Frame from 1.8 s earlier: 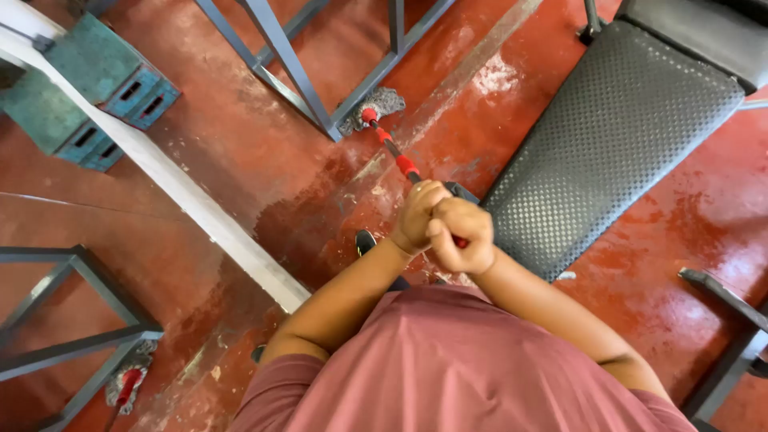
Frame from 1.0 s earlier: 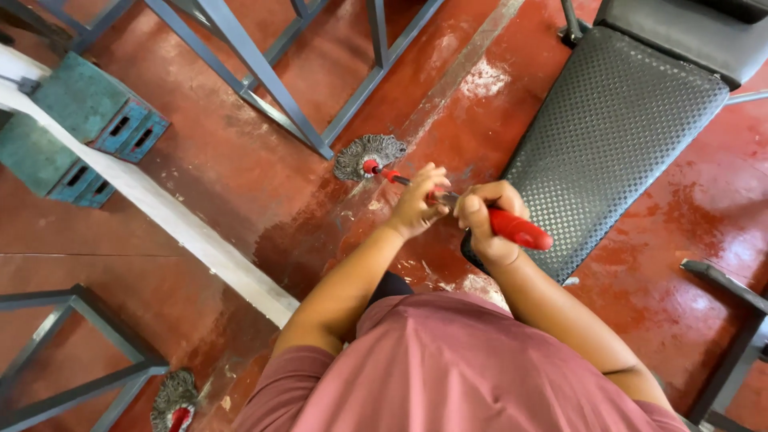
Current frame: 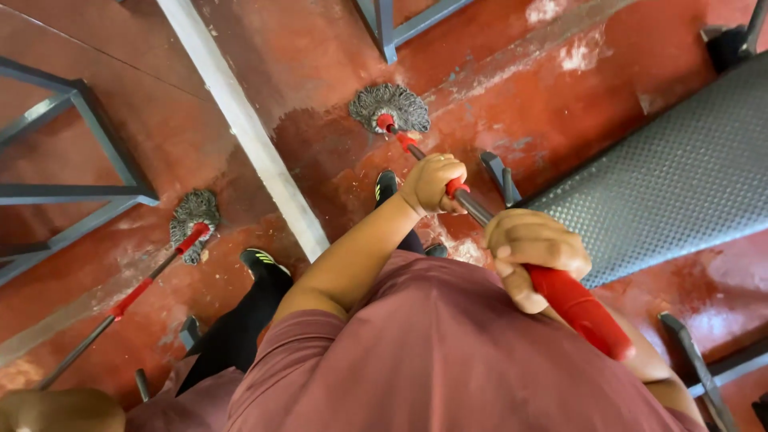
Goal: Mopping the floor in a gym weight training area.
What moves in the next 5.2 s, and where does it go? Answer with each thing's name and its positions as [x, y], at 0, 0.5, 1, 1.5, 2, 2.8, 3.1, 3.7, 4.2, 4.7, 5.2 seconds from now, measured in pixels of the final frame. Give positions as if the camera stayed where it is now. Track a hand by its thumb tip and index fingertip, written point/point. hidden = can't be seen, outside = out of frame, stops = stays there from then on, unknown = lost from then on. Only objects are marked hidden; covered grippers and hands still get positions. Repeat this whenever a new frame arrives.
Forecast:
red-handled string mop: [434, 172] [372, 94] [321, 41] outside [325, 4] [340, 28] [372, 74] [328, 81] [324, 57] [351, 54] [362, 86]
left hand: [467, 219]/[458, 182] [409, 151]/[404, 125] [356, 113]/[334, 95] [354, 39]/[360, 37] [374, 33]/[367, 56] [394, 65]/[392, 87] [445, 112]/[430, 121] [389, 104]/[381, 125] [422, 99]/[396, 106] [415, 115]/[402, 104] [429, 136]/[411, 131]
right hand: [485, 258]/[496, 255] [399, 149]/[404, 145] [356, 101]/[350, 90] [314, 53]/[304, 45] [335, 42]/[336, 58] [352, 85]/[348, 85] [377, 142]/[381, 152] [348, 142]/[370, 157] [352, 118]/[368, 137] [360, 126]/[384, 134] [381, 155]/[407, 168]

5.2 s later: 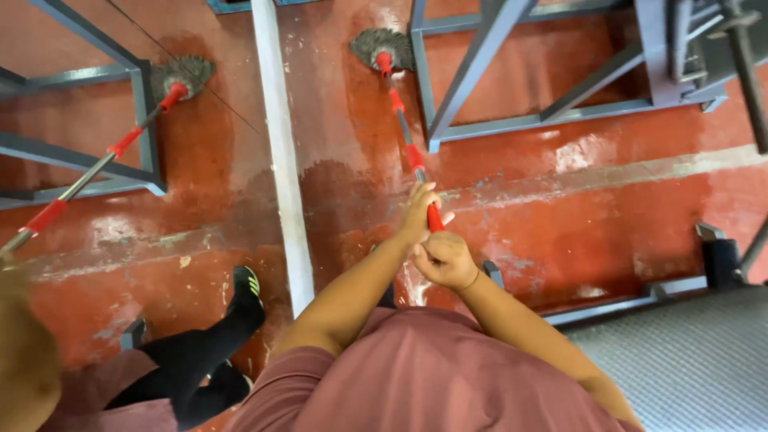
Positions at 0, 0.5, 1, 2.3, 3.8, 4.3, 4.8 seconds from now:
red-handled string mop: [414, 157] [431, 216] [434, 244] [418, 95] [385, 107] [400, 117] [385, 121]
left hand: [452, 216]/[438, 205] [497, 265]/[480, 246] [495, 272]/[470, 288] [463, 150]/[454, 140] [428, 167]/[418, 163] [472, 204]/[466, 173] [439, 183]/[433, 180]
right hand: [416, 244]/[435, 264] [511, 321]/[507, 346] [489, 415]/[463, 385] [443, 146]/[439, 156] [405, 164]/[407, 178] [494, 166]/[467, 179] [431, 183]/[427, 183]

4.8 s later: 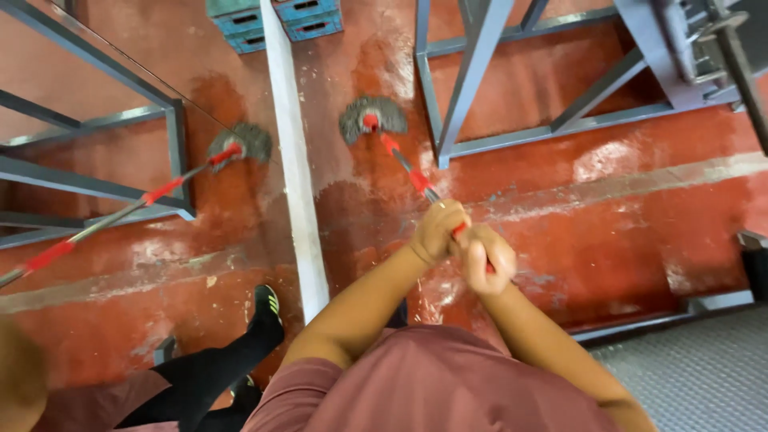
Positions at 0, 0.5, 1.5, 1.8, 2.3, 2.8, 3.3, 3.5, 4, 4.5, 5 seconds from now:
red-handled string mop: [419, 181] [383, 149] [407, 251] [405, 213] [402, 185] [394, 180] [413, 230] [406, 237] [374, 160] [355, 157] [368, 257]
left hand: [474, 237]/[465, 230] [417, 218]/[414, 200] [485, 306]/[481, 283] [465, 256]/[452, 255] [474, 227]/[459, 226] [449, 224]/[438, 216] [494, 263]/[478, 267] [477, 284]/[478, 266] [426, 203]/[415, 209] [396, 206]/[390, 208] [439, 277]/[432, 279]
right hand: [470, 242]/[464, 241] [407, 243]/[406, 212] [483, 322]/[479, 324] [461, 268]/[451, 268] [459, 232]/[450, 233] [437, 232]/[428, 230] [485, 285]/[480, 263] [475, 308]/[463, 307] [413, 225]/[402, 222] [379, 236]/[375, 227] [396, 327]/[389, 315]

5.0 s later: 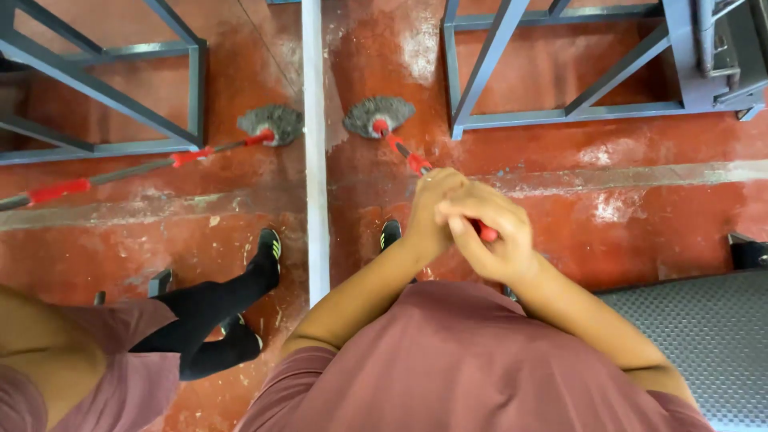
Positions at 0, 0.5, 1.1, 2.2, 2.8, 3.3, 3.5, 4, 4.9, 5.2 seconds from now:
red-handled string mop: [418, 163] [418, 226] [416, 161] [420, 168] [416, 138] [405, 138] [405, 138] [421, 173] [406, 152] [403, 162]
left hand: [476, 197]/[469, 199] [490, 270]/[475, 252] [451, 194]/[444, 200] [463, 212]/[451, 219] [461, 178]/[451, 183] [448, 184]/[440, 189] [453, 183]/[443, 186] [482, 205]/[468, 211] [451, 207]/[441, 208] [444, 210]/[433, 213]
right hand: [446, 218]/[440, 208] [491, 310]/[468, 295] [434, 223]/[424, 222] [432, 246]/[446, 269] [435, 197]/[442, 219] [417, 202]/[439, 221] [423, 200]/[445, 222] [470, 236]/[461, 251] [421, 228]/[440, 253] [408, 232]/[429, 252]

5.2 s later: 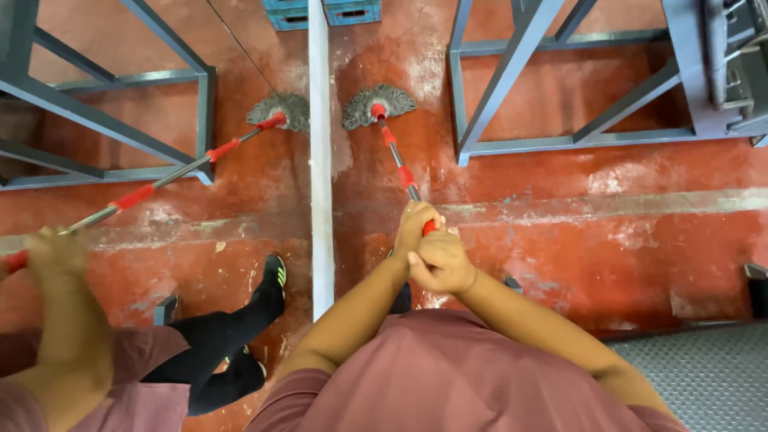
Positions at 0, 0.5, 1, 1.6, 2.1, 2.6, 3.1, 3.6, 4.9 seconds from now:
red-handled string mop: [406, 178] [407, 162] [407, 124] [416, 188] [412, 157] [416, 127] [406, 98] [396, 84] [463, 215]
left hand: [446, 225]/[436, 229] [458, 214]/[444, 220] [432, 180]/[434, 178] [443, 234]/[450, 253] [453, 226]/[443, 223] [458, 187]/[448, 166] [422, 201]/[400, 172] [424, 194]/[404, 162] [530, 265]/[527, 241]
right hand: [409, 251]/[431, 270] [419, 241]/[434, 266] [410, 189]/[427, 206] [425, 277]/[427, 274] [416, 238]/[424, 231] [438, 198]/[431, 190] [428, 191]/[413, 184] [394, 167]/[389, 166] [514, 289]/[516, 275]

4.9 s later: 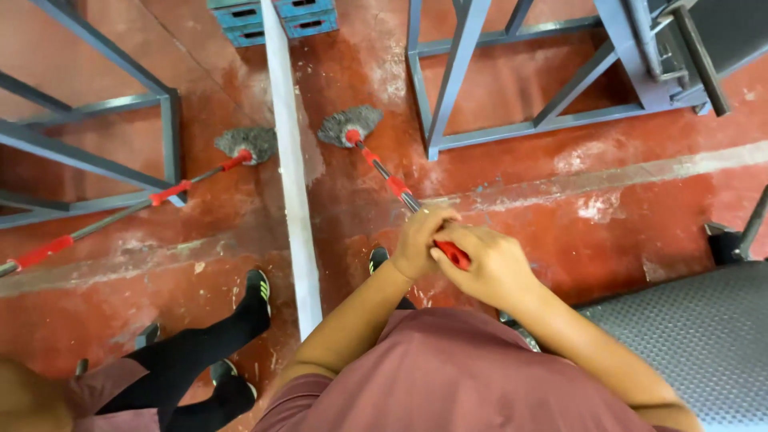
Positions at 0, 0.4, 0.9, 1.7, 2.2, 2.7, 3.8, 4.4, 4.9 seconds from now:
red-handled string mop: [397, 187] [414, 216] [395, 140] [383, 121] [379, 109] [381, 91] [376, 97] [386, 183] [385, 241]
left hand: [463, 237]/[460, 214] [473, 266]/[464, 273] [422, 202]/[428, 191] [429, 181]/[431, 175] [419, 163]/[426, 168] [402, 129]/[416, 136] [417, 151]/[415, 161] [447, 226]/[436, 234] [445, 293]/[444, 280]
right hand: [439, 253]/[440, 240] [444, 317]/[438, 318] [394, 229]/[396, 205] [380, 171]/[386, 169] [378, 167]/[388, 166] [375, 140]/[386, 144] [380, 171]/[385, 169] [408, 238]/[407, 244] [410, 324]/[402, 328]

